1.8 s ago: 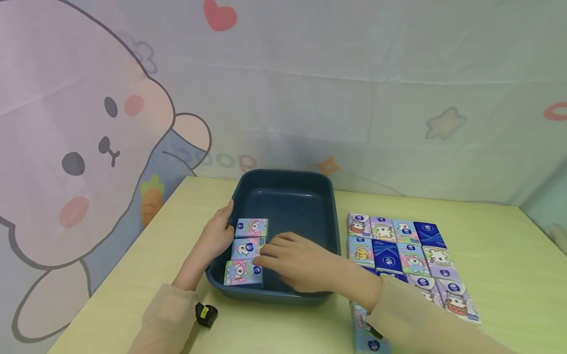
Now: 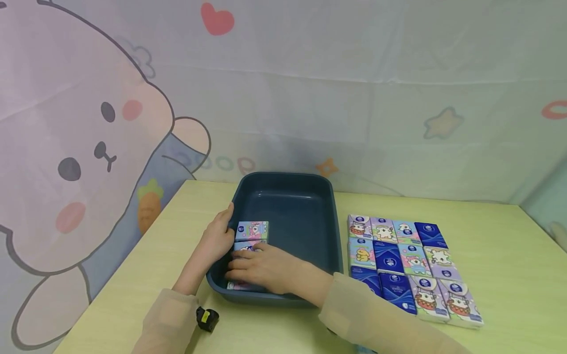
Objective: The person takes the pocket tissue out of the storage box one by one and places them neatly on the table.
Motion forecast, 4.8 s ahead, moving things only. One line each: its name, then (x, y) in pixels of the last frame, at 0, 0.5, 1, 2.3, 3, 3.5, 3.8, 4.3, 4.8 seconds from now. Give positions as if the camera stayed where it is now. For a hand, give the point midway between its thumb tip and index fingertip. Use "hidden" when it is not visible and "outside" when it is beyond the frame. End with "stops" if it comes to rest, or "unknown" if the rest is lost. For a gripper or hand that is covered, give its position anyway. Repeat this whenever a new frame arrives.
pastel tissue pack with koala print: (245, 279) (252, 278) (259, 276) (322, 272) (355, 288) (391, 305) (404, 320) (410, 327) (410, 334)
right hand: (239, 271) (249, 269) (259, 264) (315, 265) (345, 280) (373, 296) (386, 309) (392, 317) (393, 329)

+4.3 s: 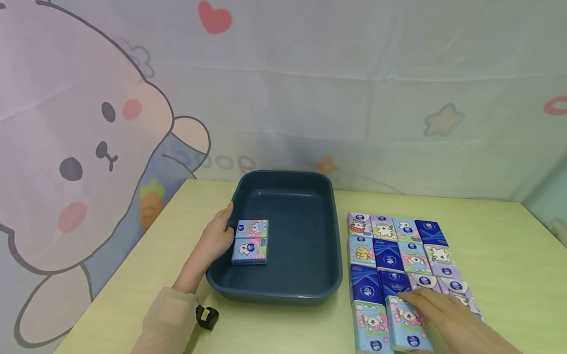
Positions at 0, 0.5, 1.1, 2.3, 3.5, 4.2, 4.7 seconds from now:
right hand: (391, 314) (392, 327) (390, 326) (386, 318) (337, 250) (294, 237) (269, 236)

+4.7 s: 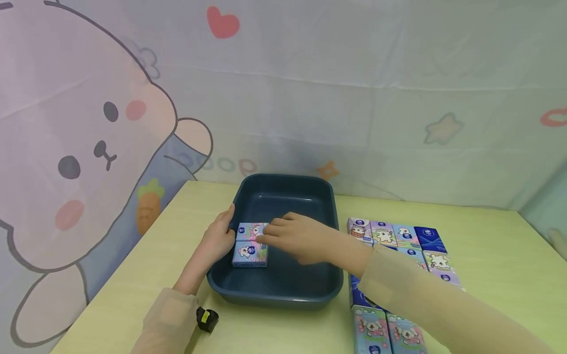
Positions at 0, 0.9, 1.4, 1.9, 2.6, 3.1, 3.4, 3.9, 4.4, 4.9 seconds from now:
light blue tissue pack with white cartoon animal: (250, 254) (250, 254) (250, 256) (250, 259) (269, 263) (290, 262) (306, 259) (327, 261) (346, 272) (374, 287)
right hand: (270, 238) (251, 249) (248, 250) (248, 252) (268, 255) (288, 256) (299, 252) (318, 255) (336, 265) (360, 279)

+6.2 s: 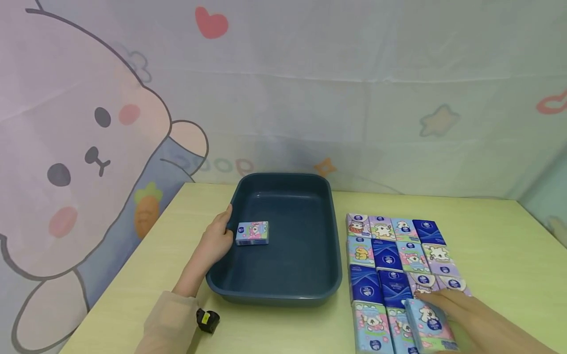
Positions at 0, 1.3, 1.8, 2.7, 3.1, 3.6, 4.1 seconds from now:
light blue tissue pack with white cartoon animal: (431, 325) (445, 332) stops
right hand: (409, 314) (423, 328) (419, 330) (414, 328) (411, 320) (393, 295) (364, 274)

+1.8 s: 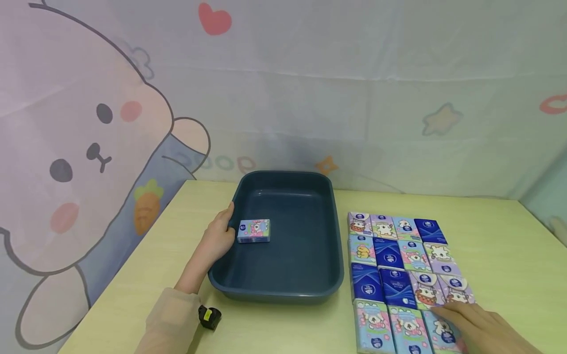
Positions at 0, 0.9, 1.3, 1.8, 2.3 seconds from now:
right hand: (420, 328) (414, 326) (412, 318) (395, 293) (366, 272)

